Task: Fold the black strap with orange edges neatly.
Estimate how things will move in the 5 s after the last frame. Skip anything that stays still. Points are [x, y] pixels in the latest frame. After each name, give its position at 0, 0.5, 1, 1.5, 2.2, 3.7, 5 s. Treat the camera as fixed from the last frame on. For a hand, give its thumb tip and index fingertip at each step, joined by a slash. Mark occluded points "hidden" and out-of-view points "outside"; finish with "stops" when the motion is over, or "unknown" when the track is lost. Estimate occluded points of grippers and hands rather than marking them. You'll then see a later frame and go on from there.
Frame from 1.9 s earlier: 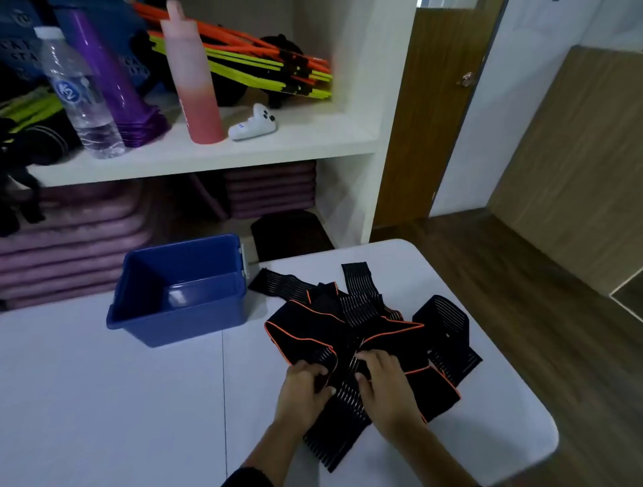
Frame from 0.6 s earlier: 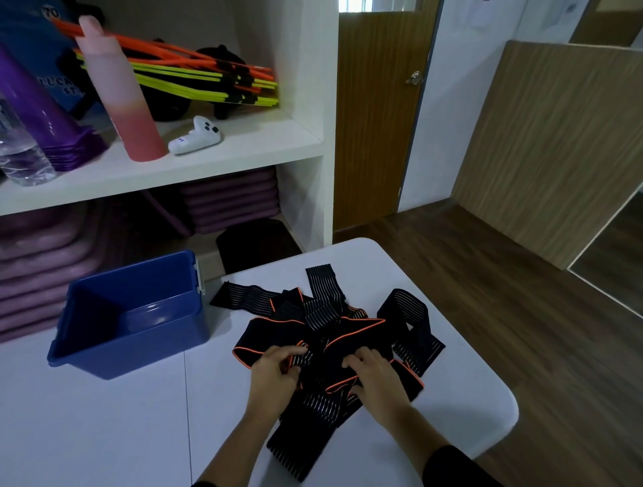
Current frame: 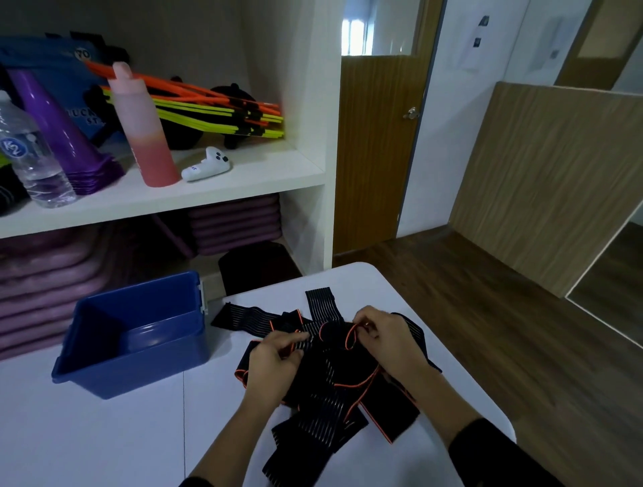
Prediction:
black strap with orange edges: [332, 362] [310, 350] [306, 343] [316, 322] [287, 302] [211, 302] outside
left hand: [299, 351]/[309, 334] [282, 297]/[303, 276] [280, 278]/[293, 266] [285, 262]/[292, 255] [279, 221]/[275, 205] [171, 232]/[159, 220] outside
right hand: [361, 329]/[355, 324] [351, 267]/[347, 259] [340, 264]/[328, 252] [324, 222]/[328, 225] [300, 211]/[287, 191] [200, 231]/[197, 197] outside

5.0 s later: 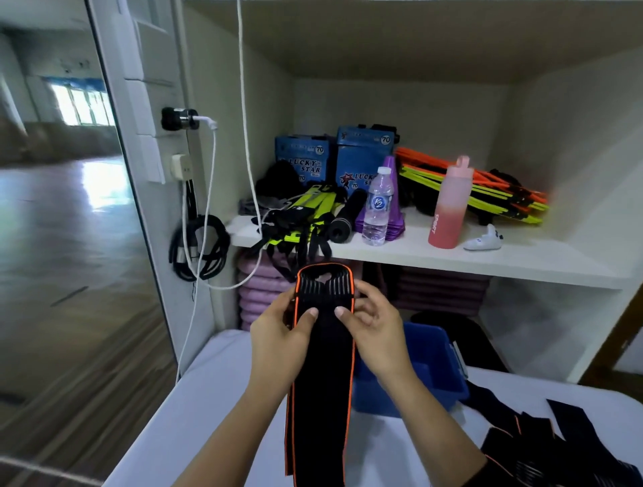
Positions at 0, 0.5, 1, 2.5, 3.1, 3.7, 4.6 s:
black strap with orange edges: [321, 382] [291, 405] [288, 407] [286, 419] [283, 416] [285, 419] [283, 435]
left hand: [312, 310]/[310, 288] [282, 372]/[285, 361] [271, 362]/[273, 348] [261, 467]/[271, 456] outside/[283, 478] outside [273, 483]/[277, 477]
right hand: [338, 310]/[344, 281] [315, 372]/[304, 354] [306, 365]/[300, 345] [298, 465]/[295, 451] outside/[280, 476] outside/[284, 481] [293, 483]/[290, 472]

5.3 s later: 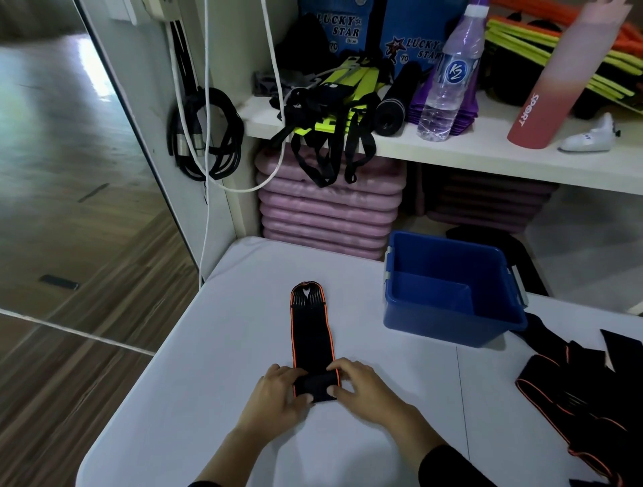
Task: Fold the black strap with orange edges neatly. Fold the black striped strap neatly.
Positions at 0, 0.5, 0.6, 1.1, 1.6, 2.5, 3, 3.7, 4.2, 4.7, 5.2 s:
black strap with orange edges: [312, 343] [310, 360] [309, 360] [308, 361] [310, 363] [305, 354] [304, 349] [271, 299] [271, 298] [270, 298] [264, 290]
left hand: [310, 392]/[308, 369] [307, 384]/[306, 368] [306, 387]/[307, 366] [310, 388]/[306, 366] [312, 380]/[308, 378] [294, 351]/[292, 342] [289, 343]/[282, 324] [255, 283]/[255, 274] [259, 289]/[251, 274] [261, 291]/[250, 275] [299, 328]/[300, 316]
right hand: [329, 387]/[327, 372] [326, 376]/[330, 364] [324, 378]/[328, 366] [323, 390]/[316, 367] [323, 375]/[326, 370] [306, 347]/[317, 346] [306, 347]/[311, 323] [273, 290]/[277, 273] [274, 295]/[276, 273] [278, 300]/[281, 274] [334, 334]/[339, 320]

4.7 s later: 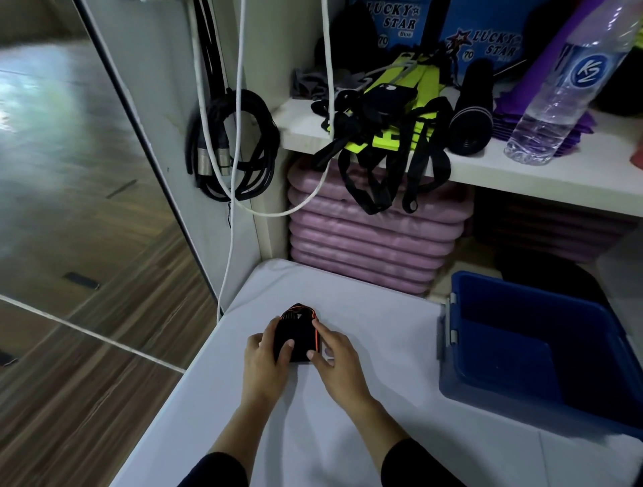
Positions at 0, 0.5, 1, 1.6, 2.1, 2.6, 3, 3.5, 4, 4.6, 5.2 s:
left hand: [290, 340]/[277, 316] [338, 402]/[339, 385] outside outside outside outside outside outside outside outside outside
right hand: [309, 352]/[314, 318] [384, 416]/[389, 392] outside outside outside outside outside outside outside outside outside

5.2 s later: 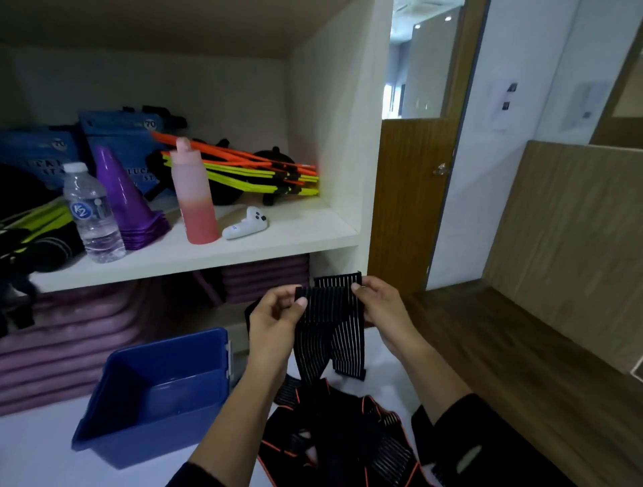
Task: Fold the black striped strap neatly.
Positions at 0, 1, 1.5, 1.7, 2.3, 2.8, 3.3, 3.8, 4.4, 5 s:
black striped strap: [327, 336] [322, 329] [175, 391] [40, 437] outside outside outside outside outside outside
left hand: [303, 299]/[305, 291] [306, 238]/[302, 231] [145, 292]/[148, 271] outside/[10, 309] outside outside outside outside outside outside
right hand: [352, 285]/[343, 289] [333, 236]/[323, 224] [193, 287]/[187, 276] [80, 311]/[69, 310] outside outside outside outside outside outside/[66, 486]

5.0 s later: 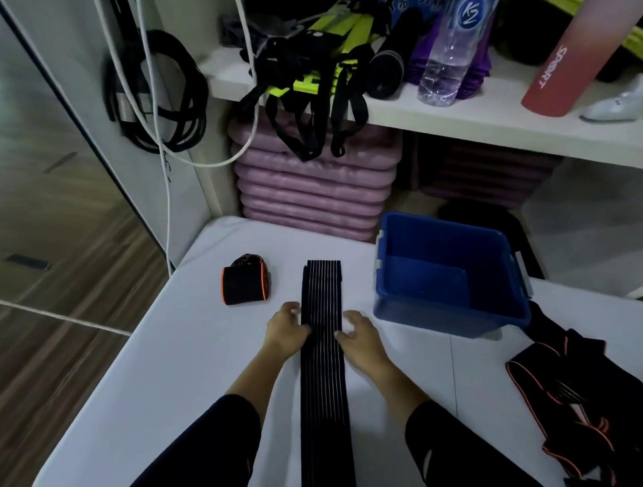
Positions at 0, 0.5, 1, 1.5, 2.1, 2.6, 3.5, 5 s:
black striped strap: [325, 374] [323, 379] [324, 394] [326, 407] [326, 412] [326, 405] [326, 401] [329, 415]
left hand: [306, 328]/[297, 305] [313, 310]/[306, 289] [303, 435]/[314, 411] outside outside outside outside/[320, 473] [322, 467]/[319, 450]
right hand: [337, 331]/[342, 313] [330, 307]/[337, 290] [331, 453]/[328, 419] outside outside outside outside/[335, 478] [349, 464]/[338, 435]

